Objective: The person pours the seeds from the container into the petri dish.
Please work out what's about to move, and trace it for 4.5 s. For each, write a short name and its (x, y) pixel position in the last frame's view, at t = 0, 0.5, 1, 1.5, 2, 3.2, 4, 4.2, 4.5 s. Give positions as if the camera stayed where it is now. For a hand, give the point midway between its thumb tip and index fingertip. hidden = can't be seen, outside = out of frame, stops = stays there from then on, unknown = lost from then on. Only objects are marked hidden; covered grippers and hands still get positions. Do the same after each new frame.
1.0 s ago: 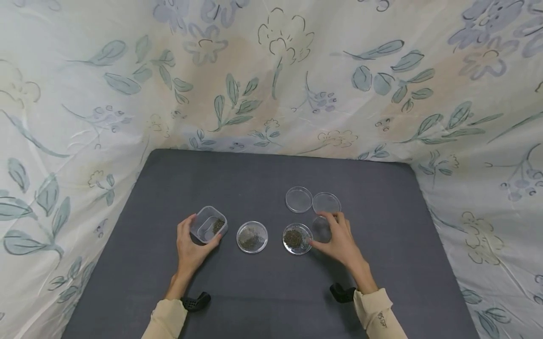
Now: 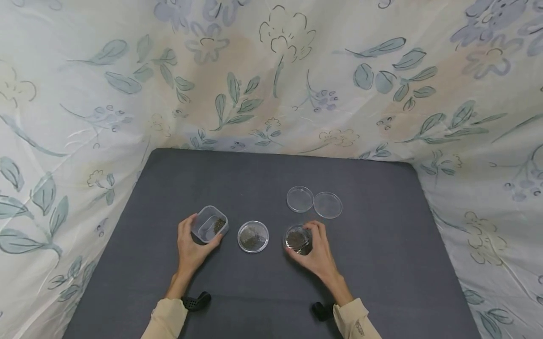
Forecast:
clear square plastic container: (209, 224) (209, 223) (209, 224) (209, 224) (209, 225) (235, 207) (263, 203) (268, 204) (273, 205)
clear petri dish lid: (298, 238) (300, 241) (300, 242) (301, 242) (301, 256) stops
clear petri dish base: (300, 199) (300, 199) (300, 199) (300, 199) (300, 200) (290, 217) stops
pile of brown seeds: (219, 225) (219, 224) (218, 225) (219, 225) (219, 225) (240, 213) (259, 207) (263, 208) hidden
left hand: (209, 226) (210, 226) (209, 226) (209, 226) (209, 227) (235, 209) (263, 204) (268, 205) (275, 205)
right hand: (298, 240) (300, 247) (300, 250) (301, 246) (305, 202) (294, 220) stops

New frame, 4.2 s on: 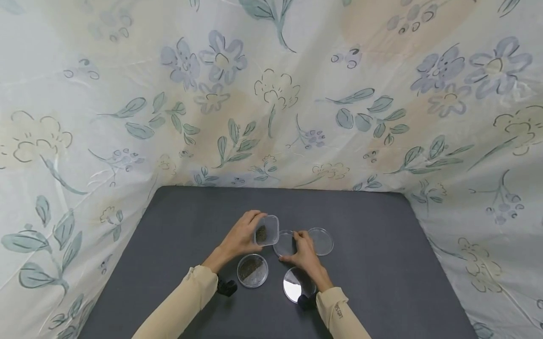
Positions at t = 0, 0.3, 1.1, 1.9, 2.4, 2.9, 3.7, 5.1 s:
clear square plastic container: (266, 231) (272, 231) (275, 230) (280, 229) stops
pile of brown seeds: (261, 234) hidden hidden hidden hidden hidden (285, 248) (285, 248)
left hand: (266, 231) (273, 232) (279, 233) (285, 235) stops

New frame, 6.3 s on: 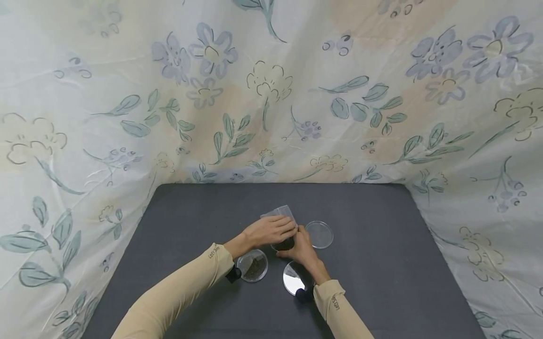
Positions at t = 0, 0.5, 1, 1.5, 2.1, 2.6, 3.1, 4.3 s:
clear square plastic container: (279, 223) (279, 223) (280, 220) (248, 224) (239, 230) stops
clear petri dish lid: (318, 234) (318, 234) (318, 234) (318, 234) (315, 232) (312, 233) (303, 221) (283, 239)
left hand: (288, 233) (288, 234) (284, 228) (250, 225) (239, 231) stops
right hand: (283, 242) (283, 241) (283, 243) (285, 240) (313, 231) (310, 233) (299, 221) (283, 244)

